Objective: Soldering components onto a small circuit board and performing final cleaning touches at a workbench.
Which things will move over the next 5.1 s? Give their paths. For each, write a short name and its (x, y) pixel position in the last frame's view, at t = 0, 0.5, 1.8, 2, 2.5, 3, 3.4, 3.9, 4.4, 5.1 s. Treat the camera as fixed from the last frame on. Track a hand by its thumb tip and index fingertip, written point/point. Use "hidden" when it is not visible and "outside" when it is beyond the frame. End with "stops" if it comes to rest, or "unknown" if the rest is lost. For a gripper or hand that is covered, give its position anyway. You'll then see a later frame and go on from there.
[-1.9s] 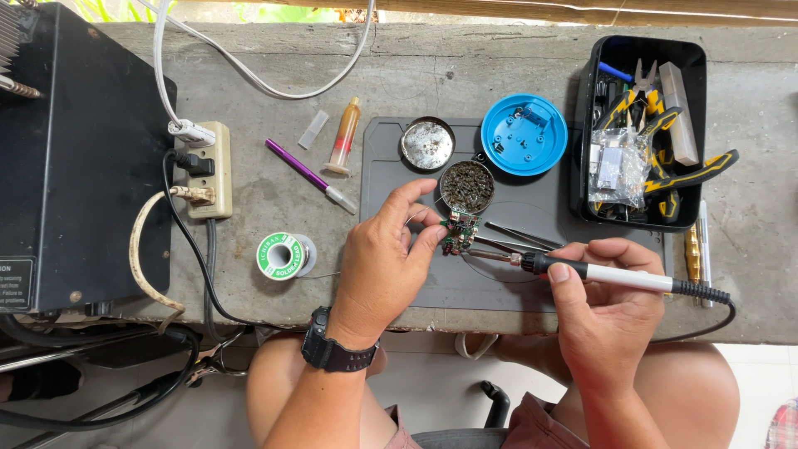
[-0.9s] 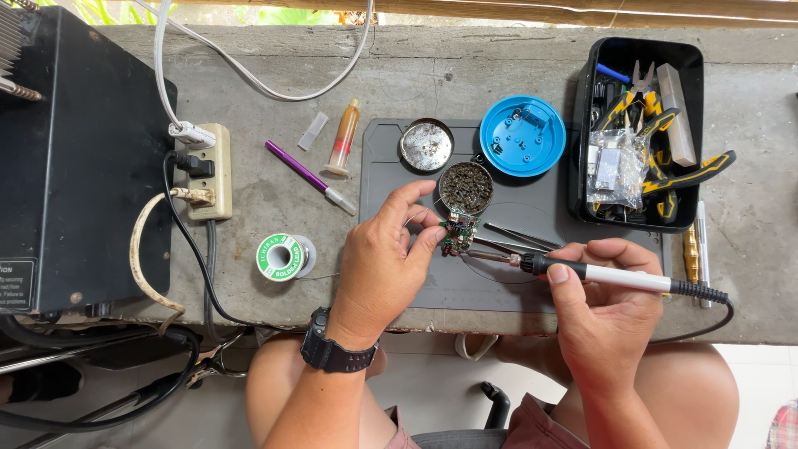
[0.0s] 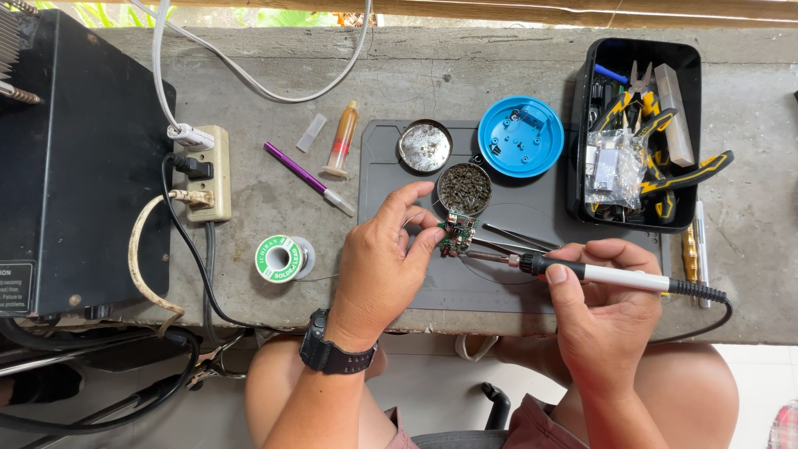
white and black soldering iron: (585, 272) (588, 272) (585, 272) (585, 273) (609, 274) (627, 281) (496, 420) hidden outside outside
small green circuit board: (456, 234) (457, 234) (458, 233) (458, 234) (457, 233) (440, 253) stops
left hand: (433, 234)/(431, 190) (434, 233)/(431, 190) (434, 233)/(432, 189) (434, 232)/(432, 189) (433, 236)/(430, 188) (428, 250)/(409, 211) (374, 391)/(384, 319) (401, 441)/(398, 379) (346, 336)/(346, 307) (349, 341)/(352, 311)
right hand: (559, 267)/(598, 252) (564, 268)/(602, 252) (558, 268)/(598, 251) (558, 269)/(597, 252) (585, 271)/(619, 258) (632, 281)/(650, 277) outside/(495, 402) unknown

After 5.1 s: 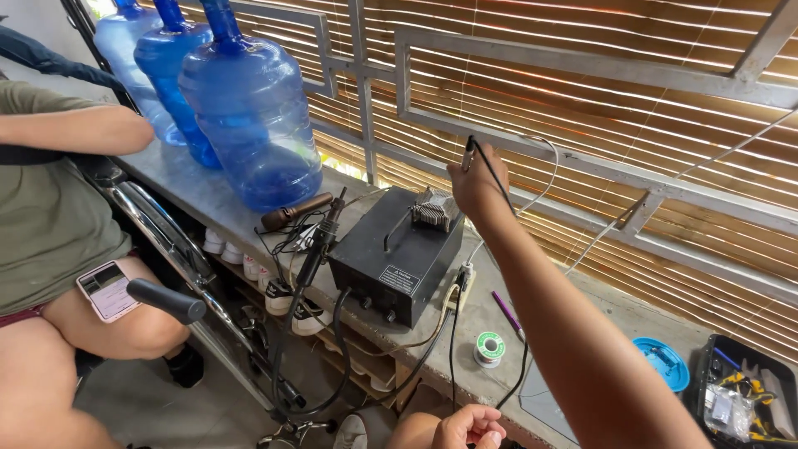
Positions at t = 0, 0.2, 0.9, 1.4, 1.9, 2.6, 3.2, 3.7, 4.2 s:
left hand: (495, 433)/(500, 417) (495, 431)/(499, 415) (503, 447)/(521, 441) outside/(558, 437) (559, 394)/(556, 389) (504, 410)/(506, 387) outside outside outside
right hand: (453, 165)/(470, 159) (431, 205)/(475, 181) outside outside outside outside outside outside outside

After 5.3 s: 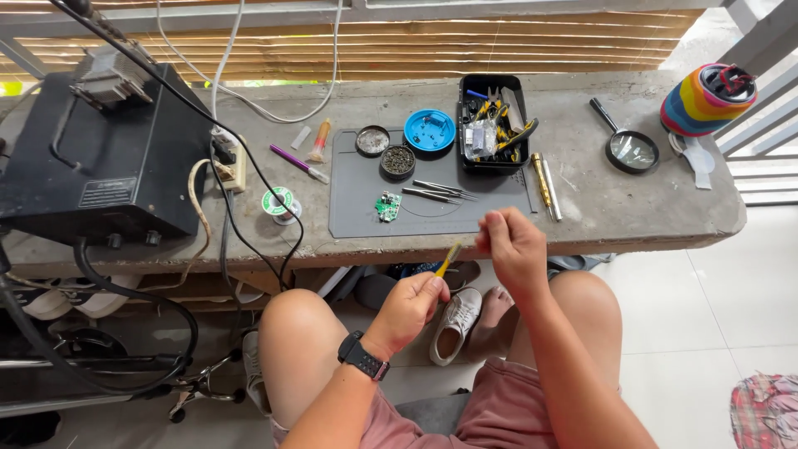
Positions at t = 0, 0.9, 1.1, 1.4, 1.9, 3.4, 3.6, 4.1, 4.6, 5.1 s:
yellow toothbrush: (444, 266) (436, 255) (434, 256) (432, 254) (431, 252) (470, 283) (462, 286) (474, 292) (482, 271) (511, 273)
bunch of metal tweezers: (438, 192) (541, 176) (536, 165) (537, 177) (534, 163) stops
left hand: (438, 279)/(448, 300) (428, 270)/(436, 292) (427, 270)/(436, 291) (424, 267)/(434, 287) (424, 267)/(436, 286) (462, 298)/(473, 310) (457, 297)/(468, 309) (459, 297)/(452, 323) (386, 202)/(377, 193) (394, 199)/(387, 195)
right hand: (489, 214)/(477, 228) (541, 192)/(546, 188) (538, 169)/(546, 164) (535, 192)/(549, 177) (551, 173)/(552, 160) (495, 244)/(477, 255) (474, 255)/(470, 256) (466, 265)/(445, 272) (457, 267)/(448, 272) (476, 271)/(470, 278)

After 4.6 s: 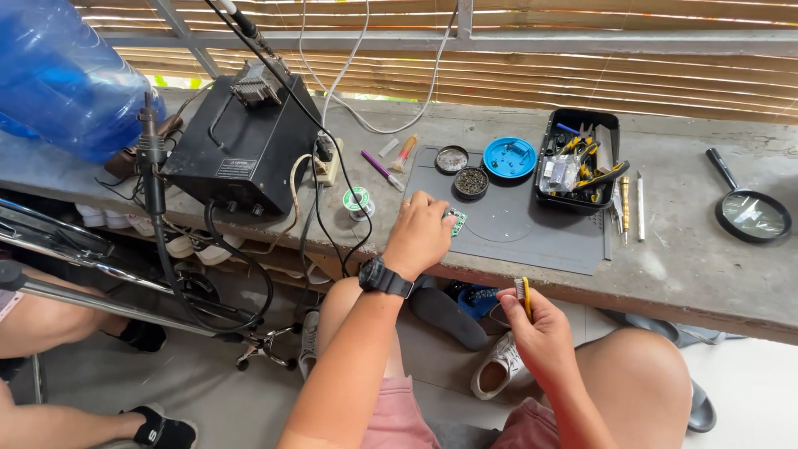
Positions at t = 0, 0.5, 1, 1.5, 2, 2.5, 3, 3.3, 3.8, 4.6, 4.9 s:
small green circuit board: (455, 222) (460, 221) (574, 368) outside outside hidden hidden hidden hidden hidden hidden
yellow toothbrush: (527, 306) (549, 315) (641, 417) outside hidden hidden hidden hidden hidden hidden hidden
left hand: (452, 220)/(446, 210) (460, 219)/(453, 214) (567, 369)/(567, 347) outside outside unknown
right hand: (508, 298)/(498, 301) (527, 307)/(519, 313) (606, 398)/(594, 377) outside outside unknown

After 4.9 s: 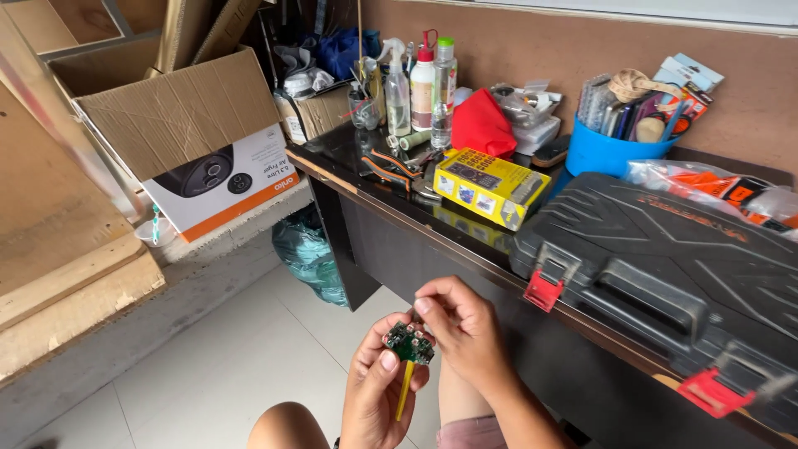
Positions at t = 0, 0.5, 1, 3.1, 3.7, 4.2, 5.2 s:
small green circuit board: (409, 343) (293, 292) (329, 218) outside outside hidden hidden
yellow toothbrush: (408, 369) (286, 298) (322, 194) outside hidden hidden hidden
left hand: (392, 353)/(405, 320) (277, 299)/(296, 271) (316, 221)/(329, 201) outside unknown
right hand: (420, 301)/(417, 301) (448, 24)/(444, 29) (463, 7)/(456, 13) unknown

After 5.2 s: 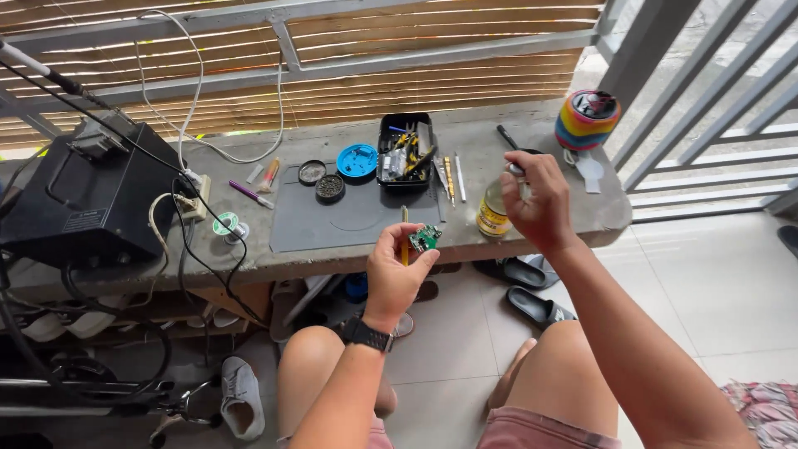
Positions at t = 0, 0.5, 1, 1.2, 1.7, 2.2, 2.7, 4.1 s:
small green circuit board: (425, 237) (400, 224) stops
yellow toothbrush: (405, 242) (364, 204) (450, 161) (477, 150) (481, 148) (493, 146) (495, 144) (460, 253)
glass bottle with yellow label: (499, 207) (487, 196) (490, 184) (502, 187) (500, 185) (497, 183) (496, 191) (489, 197)
small metal bottle cap: (516, 168) (515, 168) hidden hidden hidden hidden hidden (532, 207)
left hand: (436, 254)/(417, 230) (399, 237)/(390, 211) (503, 214)/(483, 170) (520, 195)/(508, 165) (512, 191)/(509, 179) (517, 185)/(505, 183) (523, 184)/(510, 178) (440, 270)/(450, 260)
right hand: (508, 172)/(508, 156) (500, 164)/(500, 147) (499, 173)/(498, 152) (495, 169)/(505, 157) (503, 168)/(503, 163) (503, 170)/(497, 163) (531, 134)/(531, 143) (466, 276)/(464, 260)

